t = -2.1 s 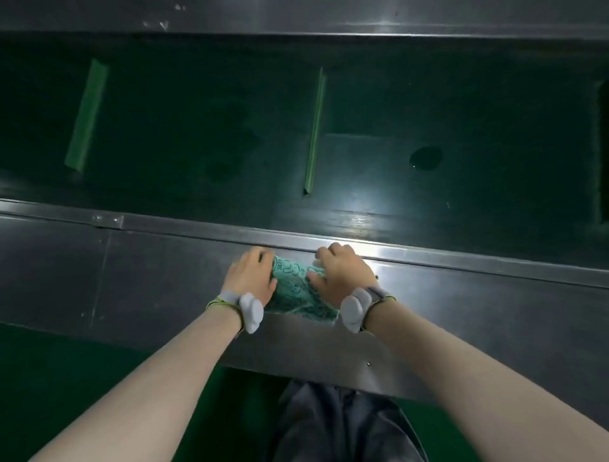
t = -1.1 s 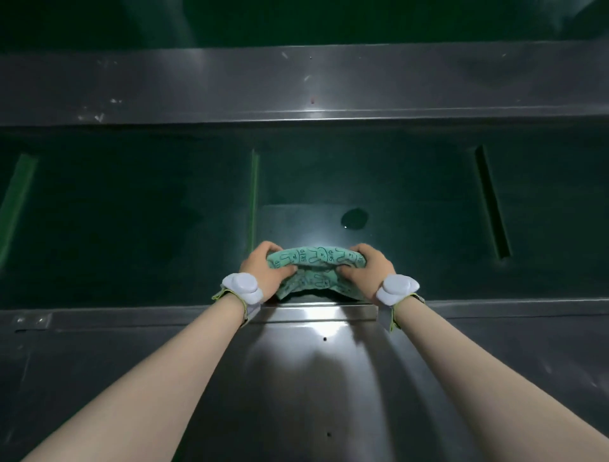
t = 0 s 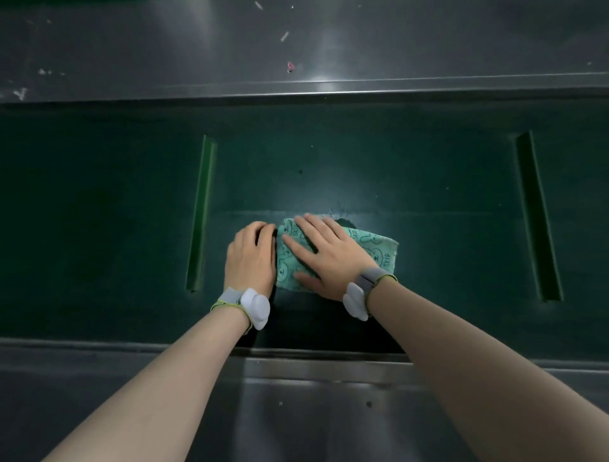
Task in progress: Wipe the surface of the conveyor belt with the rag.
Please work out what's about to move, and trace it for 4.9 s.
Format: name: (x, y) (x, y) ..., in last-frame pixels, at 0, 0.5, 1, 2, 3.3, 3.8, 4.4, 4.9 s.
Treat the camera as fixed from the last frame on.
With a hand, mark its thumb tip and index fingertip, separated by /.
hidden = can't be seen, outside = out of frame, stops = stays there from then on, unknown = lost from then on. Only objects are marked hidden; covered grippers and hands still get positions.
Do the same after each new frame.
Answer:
green patterned rag: (333, 254) (339, 241) (360, 212) (394, 212) (350, 168) (291, 161) (486, 172) (389, 167)
left hand: (269, 244)/(268, 229) (261, 225)/(264, 207) (262, 227)/(265, 210) (248, 203)/(250, 195) (246, 171)/(248, 152) (251, 171)/(248, 159) (246, 175)/(246, 155) (259, 178)/(263, 155)
right hand: (298, 273)/(292, 233) (307, 249)/(302, 222) (329, 208)/(333, 182) (364, 202)/(383, 183) (334, 163)/(344, 139) (275, 156)/(282, 135) (478, 151)/(503, 138) (368, 163)/(381, 139)

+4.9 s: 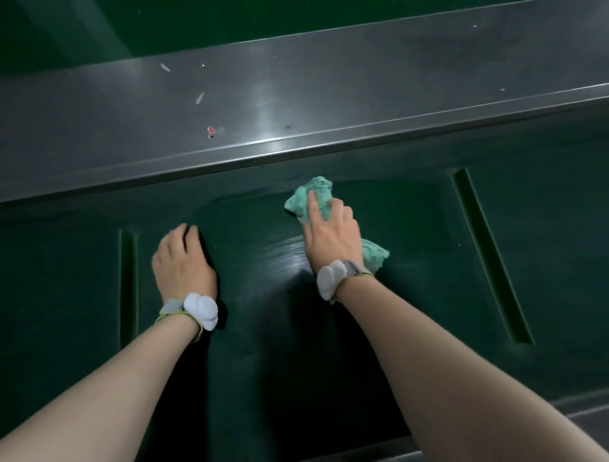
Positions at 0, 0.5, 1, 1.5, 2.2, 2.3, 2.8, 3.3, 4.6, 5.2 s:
green patterned rag: (333, 225) (402, 237) (384, 258) (319, 303) (285, 313) (246, 348) (208, 239) (192, 321) (184, 238) (182, 273)
left hand: (192, 263)/(192, 235) (262, 280)/(272, 256) (242, 313)/(247, 287) (223, 333)/(221, 306) (139, 310)/(113, 290) (128, 310)/(108, 290) (109, 263)/(117, 262) (110, 258)/(117, 266) (118, 261)/(118, 272) (122, 258)/(121, 264)
right hand: (309, 225)/(318, 197) (373, 223)/(392, 201) (374, 257)/(375, 224) (293, 306)/(295, 273) (262, 318)/(255, 287) (222, 364)/(205, 338) (185, 241)/(182, 213) (177, 344)/(152, 314) (166, 245)/(158, 215) (151, 278)/(154, 247)

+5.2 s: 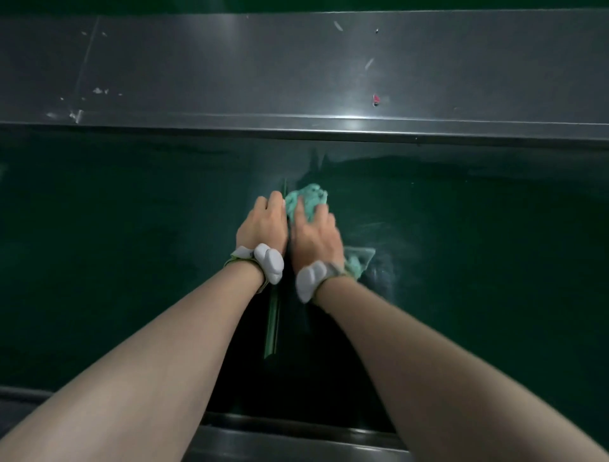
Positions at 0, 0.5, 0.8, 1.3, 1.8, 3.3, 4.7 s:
green patterned rag: (325, 231) (324, 327) (328, 205) (405, 189) (408, 213) (470, 194) (409, 330)
left hand: (281, 203)/(275, 209) (276, 202)/(272, 211) (278, 210)/(276, 215) (271, 225)/(275, 215) (280, 212)/(274, 212) (451, 221)/(448, 195) (353, 309)/(352, 285)
right hand: (299, 228)/(305, 200) (307, 331)/(304, 290) (313, 196)/(312, 169) (394, 175)/(410, 150) (382, 212)/(393, 185) (454, 184)/(459, 154) (395, 327)/(391, 287)

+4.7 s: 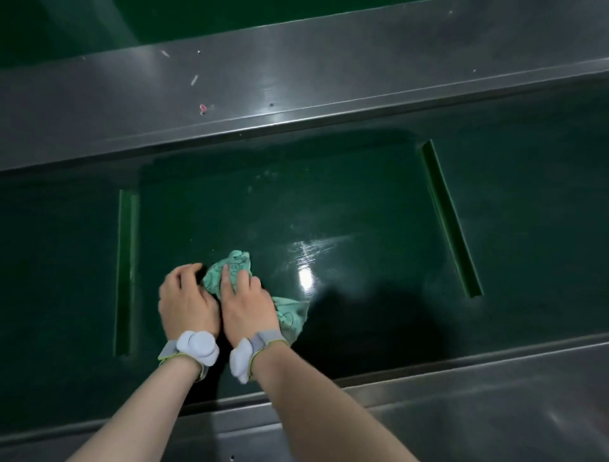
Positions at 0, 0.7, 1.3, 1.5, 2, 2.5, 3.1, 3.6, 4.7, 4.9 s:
green patterned rag: (253, 297) (395, 272) (427, 289) (446, 294) (341, 306) (370, 298) (180, 339) (218, 307) (291, 233) (288, 260)
left hand: (198, 291)/(198, 270) (209, 315)/(213, 293) (225, 313)/(229, 292) (216, 320)/(219, 300) (215, 318)/(215, 300) (104, 306)/(91, 286) (91, 288)/(101, 286) (104, 287)/(101, 286) (99, 291)/(100, 285) (101, 291)/(102, 284)
right hand: (235, 297)/(232, 263) (369, 259)/(384, 237) (415, 282)/(429, 252) (425, 279)/(445, 256) (333, 307)/(330, 270) (347, 285)/(364, 262) (169, 346)/(164, 316) (198, 303)/(199, 276) (280, 221)/(296, 202) (270, 252)/(287, 232)

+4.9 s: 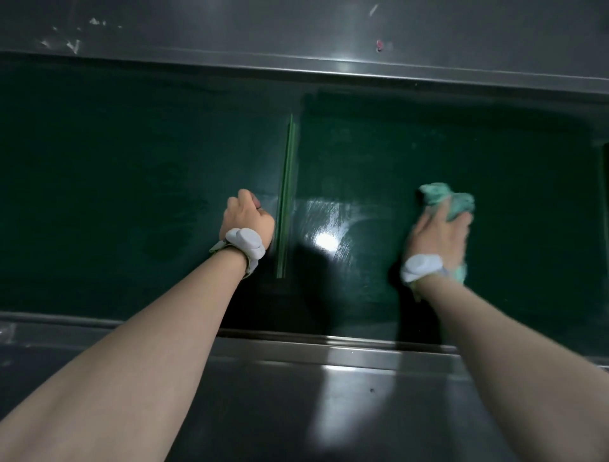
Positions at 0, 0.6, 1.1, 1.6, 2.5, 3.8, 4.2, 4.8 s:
green patterned rag: (444, 229) (466, 259) (348, 280) (551, 299) (585, 296) (441, 201) (508, 169) (437, 178)
left hand: (254, 213)/(255, 207) (257, 211)/(255, 207) (328, 214)/(332, 205) (340, 237)/(331, 225) (406, 236)/(394, 221) (376, 192)/(366, 177) (353, 176)/(345, 158) (292, 188)/(278, 168)
right hand: (429, 216)/(448, 200) (460, 247)/(478, 226) (327, 277)/(326, 255) (558, 281)/(584, 269) (587, 298)/(602, 267) (430, 204)/(429, 176) (500, 145)/(514, 130) (428, 178)/(436, 151)

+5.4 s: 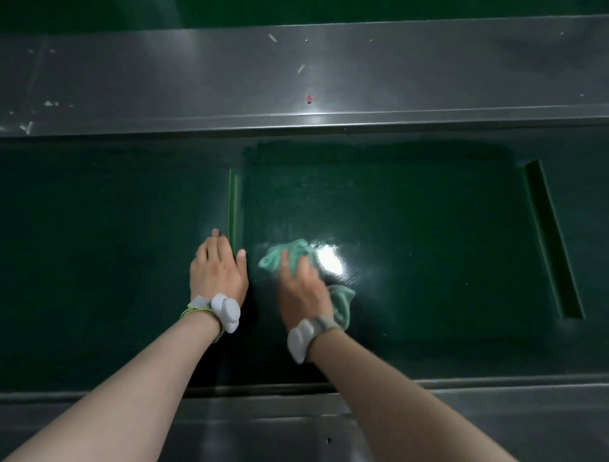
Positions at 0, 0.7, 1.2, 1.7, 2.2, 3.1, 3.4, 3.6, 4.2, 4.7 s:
green patterned rag: (305, 279) (296, 296) (300, 328) (214, 400) (94, 380) (58, 304) (161, 245) (178, 241) (116, 263) (83, 238)
left hand: (239, 256)/(221, 248) (242, 266)/(217, 238) (226, 317)/(210, 284) (131, 416)/(125, 360) (11, 403)/(30, 382) (8, 302)/(11, 279) (18, 267)/(23, 242) (19, 275)/(28, 251) outside/(19, 246) outside/(16, 211)
right hand: (289, 283)/(290, 252) (269, 297)/(278, 268) (273, 319)/(281, 289) (181, 404)/(200, 358) (67, 383)/(85, 344) (46, 308)/(46, 274) (154, 238)/(162, 207) (171, 233)/(185, 206) (108, 260)/(121, 230) (66, 234)/(77, 207)

